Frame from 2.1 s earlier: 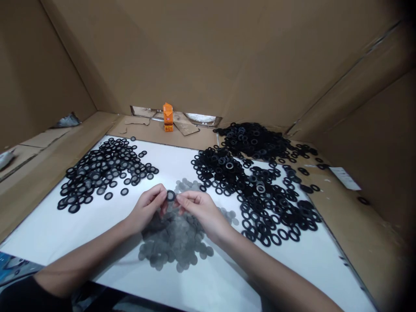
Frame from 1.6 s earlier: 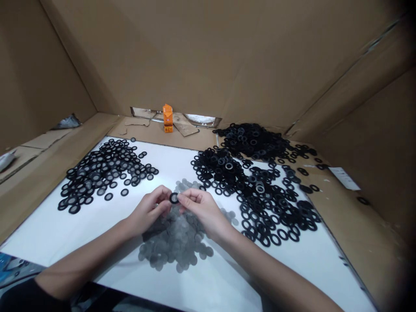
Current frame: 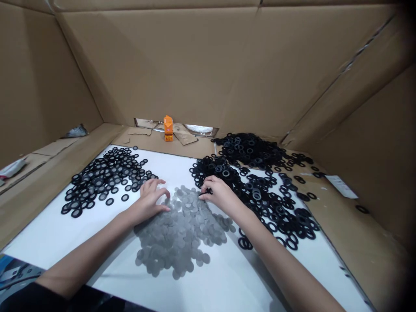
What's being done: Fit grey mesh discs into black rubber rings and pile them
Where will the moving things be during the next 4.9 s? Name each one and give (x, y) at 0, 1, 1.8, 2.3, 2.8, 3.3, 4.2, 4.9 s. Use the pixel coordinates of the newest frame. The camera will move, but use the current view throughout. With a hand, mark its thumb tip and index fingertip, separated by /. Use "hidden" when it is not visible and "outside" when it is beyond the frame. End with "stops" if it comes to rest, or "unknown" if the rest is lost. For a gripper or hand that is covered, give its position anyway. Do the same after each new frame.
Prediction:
black rubber ring: (204, 190) (173, 202) (170, 209) (173, 202) (173, 205) (171, 204) (173, 207) (173, 208)
left hand: (168, 205)/(168, 198) (173, 208)/(167, 208) (175, 216)/(172, 213) (174, 205)/(169, 211) (174, 208)/(166, 219) (171, 204)/(166, 216) (171, 203)/(168, 213) (170, 206)/(169, 212)
right hand: (201, 196)/(202, 194) (175, 204)/(175, 205) (173, 211)/(174, 219) (175, 201)/(177, 213) (174, 208)/(176, 214) (173, 201)/(174, 209) (173, 206)/(176, 212) (174, 207)/(176, 211)

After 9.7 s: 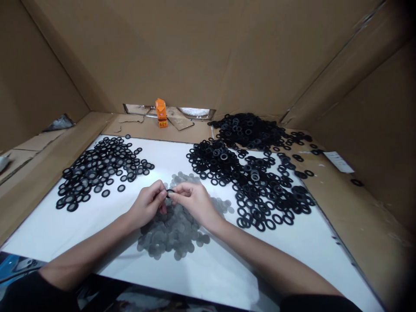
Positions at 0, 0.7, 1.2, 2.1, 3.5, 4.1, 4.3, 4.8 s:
left hand: (168, 191)/(164, 199) (169, 191)/(164, 200) (166, 190)/(163, 201) (171, 195)/(168, 204) (165, 193)/(163, 198) (159, 196)/(159, 203) (162, 196)/(161, 202) (166, 195)/(160, 205)

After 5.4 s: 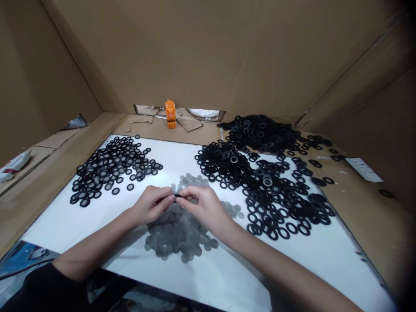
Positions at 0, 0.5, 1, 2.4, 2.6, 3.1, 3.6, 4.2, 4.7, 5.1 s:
pile of grey mesh discs: (182, 221) (182, 221) (182, 221) (182, 221) (182, 221) (182, 221) (186, 218) (181, 208) (179, 207) (176, 207)
left hand: (174, 197)/(165, 207) (175, 194)/(165, 210) (177, 196)/(172, 204) (174, 190)/(169, 200) (175, 191)/(168, 200) (155, 171)/(152, 178) (159, 237)/(159, 208) (174, 227)/(169, 195) (166, 197)/(166, 179) (175, 171)/(179, 166)
right hand: (178, 198)/(180, 205) (180, 191)/(180, 198) (182, 185)/(184, 198) (182, 187)/(183, 195) (181, 188)/(183, 195) (200, 171)/(196, 177) (219, 219)/(223, 200) (185, 210)/(194, 189) (204, 214)/(192, 210) (190, 273)/(173, 283)

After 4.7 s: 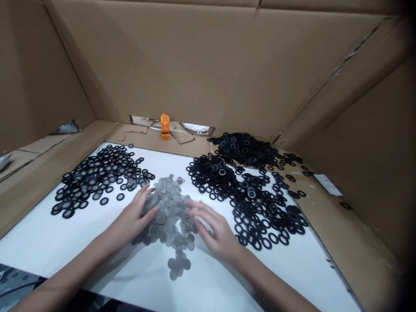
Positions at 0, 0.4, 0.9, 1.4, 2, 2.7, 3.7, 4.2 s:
black rubber ring: hidden hidden hidden (200, 188) (162, 179) (170, 189) (171, 196) (174, 191)
left hand: (157, 206)/(157, 188) (167, 181)/(171, 176) (159, 173)/(164, 172) (165, 182)/(169, 180) (161, 178)/(160, 184) (169, 189)/(166, 193) (172, 195)/(169, 200) (171, 188)/(169, 200)
right hand: (193, 223)/(182, 219) (178, 285)/(160, 297) (205, 193)/(202, 189) (196, 189)/(196, 190) (169, 192)/(170, 182) (176, 188)/(174, 183) (173, 194)/(173, 193) (171, 191)/(178, 195)

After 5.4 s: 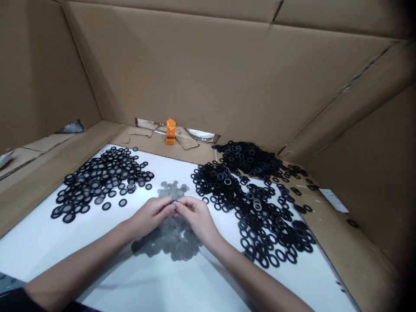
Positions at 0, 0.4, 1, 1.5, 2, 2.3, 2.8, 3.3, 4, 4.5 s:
left hand: (175, 206)/(169, 217) (171, 204)/(165, 222) (174, 204)/(163, 217) (170, 198)/(165, 207) (170, 198)/(166, 211) stops

